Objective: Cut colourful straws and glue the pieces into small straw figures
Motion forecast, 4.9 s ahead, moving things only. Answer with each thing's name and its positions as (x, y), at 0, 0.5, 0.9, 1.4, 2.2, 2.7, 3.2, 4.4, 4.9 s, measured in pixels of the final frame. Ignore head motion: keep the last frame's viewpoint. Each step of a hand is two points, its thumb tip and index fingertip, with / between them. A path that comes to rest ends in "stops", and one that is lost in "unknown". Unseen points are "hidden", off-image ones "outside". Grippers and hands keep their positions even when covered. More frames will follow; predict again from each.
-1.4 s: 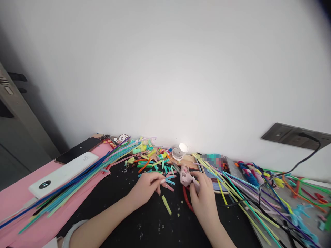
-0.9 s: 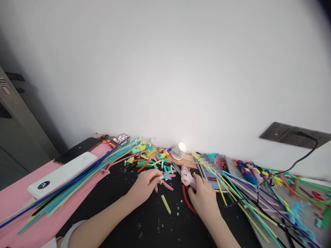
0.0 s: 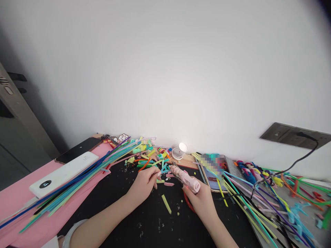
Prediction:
pink hot glue gun: (185, 178) (182, 181) (182, 181) (183, 180) (184, 179) (185, 179) (185, 179) (188, 177) (195, 180)
folded light blue straw piece: (164, 170) (164, 169) (164, 169) (164, 169) (164, 168) (164, 168) (164, 168) (171, 178) (173, 189)
left hand: (158, 172)/(160, 180) (159, 173)/(160, 180) (159, 173)/(161, 180) (159, 173)/(161, 180) (159, 172)/(161, 179) (158, 172)/(161, 179) (158, 172)/(161, 179) (166, 179)/(166, 188) (170, 188)/(168, 196)
right hand: (185, 185)/(183, 183) (183, 188)/(180, 189) (183, 188)/(179, 188) (182, 187)/(177, 179) (184, 186)/(179, 179) (184, 185)/(180, 177) (185, 185)/(181, 177) (195, 186)/(193, 173) (179, 191)/(173, 182)

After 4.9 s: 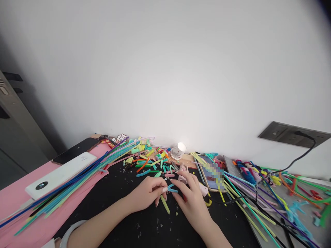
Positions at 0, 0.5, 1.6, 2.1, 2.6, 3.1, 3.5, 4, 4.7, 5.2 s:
left hand: (168, 187)/(166, 196) (168, 187)/(167, 195) (166, 192)/(170, 190) (166, 193)/(169, 192) (166, 193)/(169, 194) (166, 193)/(168, 194) (166, 193)/(167, 194) (166, 193)/(167, 194) (165, 193)/(168, 195) (165, 195)/(168, 197)
right hand: (177, 190)/(171, 182) (178, 189)/(172, 186) (177, 191)/(172, 191) (177, 191)/(172, 192) (177, 192)/(172, 192) (177, 193)/(172, 191) (177, 193)/(171, 192) (177, 193)/(172, 193) stops

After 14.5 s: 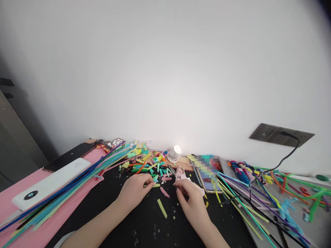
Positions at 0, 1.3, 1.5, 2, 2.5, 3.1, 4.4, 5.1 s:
short yellow-green straw piece: (162, 208) (162, 208) (162, 208) (162, 208) (162, 208) (161, 201) (159, 196) (159, 196)
short pink straw piece: (165, 192) (165, 192) (164, 191) (165, 192) (171, 219) (171, 220) (171, 220) (166, 205)
left hand: (152, 181)/(149, 187) (150, 178)/(142, 185) (149, 177)/(141, 184) (157, 184)/(155, 185) (155, 182)/(152, 188) (152, 187)/(147, 189) (152, 182)/(145, 186) (163, 211)/(160, 207)
right hand: (180, 189)/(175, 187) (173, 200)/(163, 193) (174, 197)/(165, 194) (172, 193)/(165, 193) (178, 205)/(168, 204) (171, 205)/(168, 208) (176, 200)/(166, 201) (176, 203)/(170, 203)

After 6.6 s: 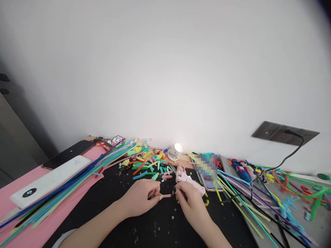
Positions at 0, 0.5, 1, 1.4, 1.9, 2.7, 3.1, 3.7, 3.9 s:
short pink straw piece: (167, 177) (167, 177) (164, 188) (168, 190) (168, 191) (170, 193) (170, 189) (167, 196) (167, 196)
left hand: (159, 195)/(153, 198) (161, 185)/(169, 182) (159, 185)/(161, 188) (163, 187)/(168, 193) (162, 188)/(170, 193) (166, 193)/(170, 197) (163, 188)/(169, 193) (169, 194)/(167, 200) (170, 198)/(165, 203)
right hand: (177, 190)/(177, 198) (178, 187)/(179, 196) (179, 188)/(179, 197) (173, 191)/(169, 194) (173, 194)/(170, 195) (175, 196)/(171, 196) (176, 194)/(172, 195) (174, 192)/(172, 200) (175, 193)/(174, 201)

